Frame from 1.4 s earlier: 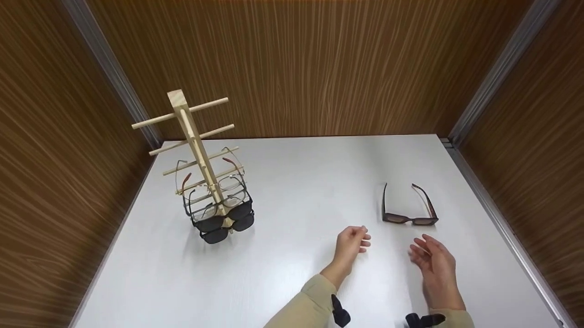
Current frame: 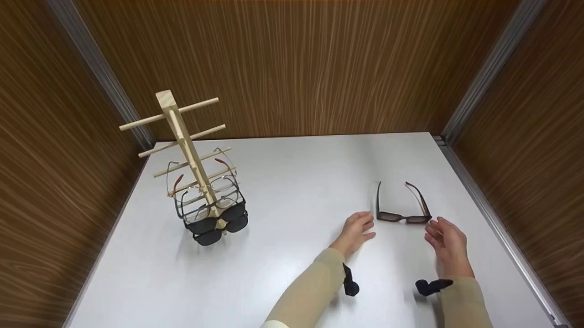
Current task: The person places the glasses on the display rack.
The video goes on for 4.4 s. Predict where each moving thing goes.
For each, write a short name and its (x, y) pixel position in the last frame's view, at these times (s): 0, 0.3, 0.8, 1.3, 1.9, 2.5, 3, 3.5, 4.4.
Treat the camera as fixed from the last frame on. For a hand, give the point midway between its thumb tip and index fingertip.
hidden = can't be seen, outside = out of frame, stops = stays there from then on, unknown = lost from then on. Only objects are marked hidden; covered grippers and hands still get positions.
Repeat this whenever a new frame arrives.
brown sunglasses: (404, 218) (404, 218) (404, 218) (406, 220) (399, 223) (389, 224) (379, 227) (371, 231) (354, 237)
left hand: (376, 212) (381, 206) (383, 207) (386, 209) (379, 212) (368, 214) (359, 216) (349, 219) (333, 227)
right hand: (442, 216) (436, 212) (435, 212) (434, 214) (428, 214) (420, 218) (411, 220) (402, 223) (387, 227)

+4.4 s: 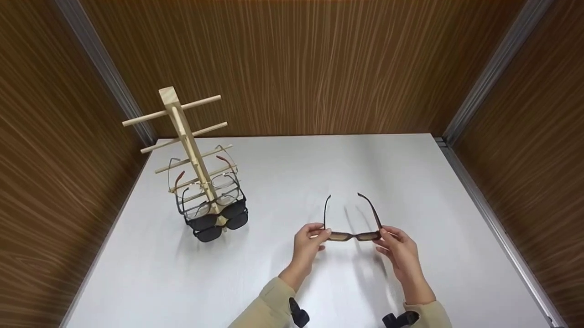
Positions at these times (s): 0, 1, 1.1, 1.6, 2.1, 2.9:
brown sunglasses: (353, 236) (329, 225) (326, 223) (313, 219) (303, 215) (283, 212)
left hand: (332, 225) (303, 218) (301, 217) (285, 214) (272, 211) (250, 214)
right hand: (386, 226) (361, 213) (359, 211) (347, 204) (338, 197) (320, 189)

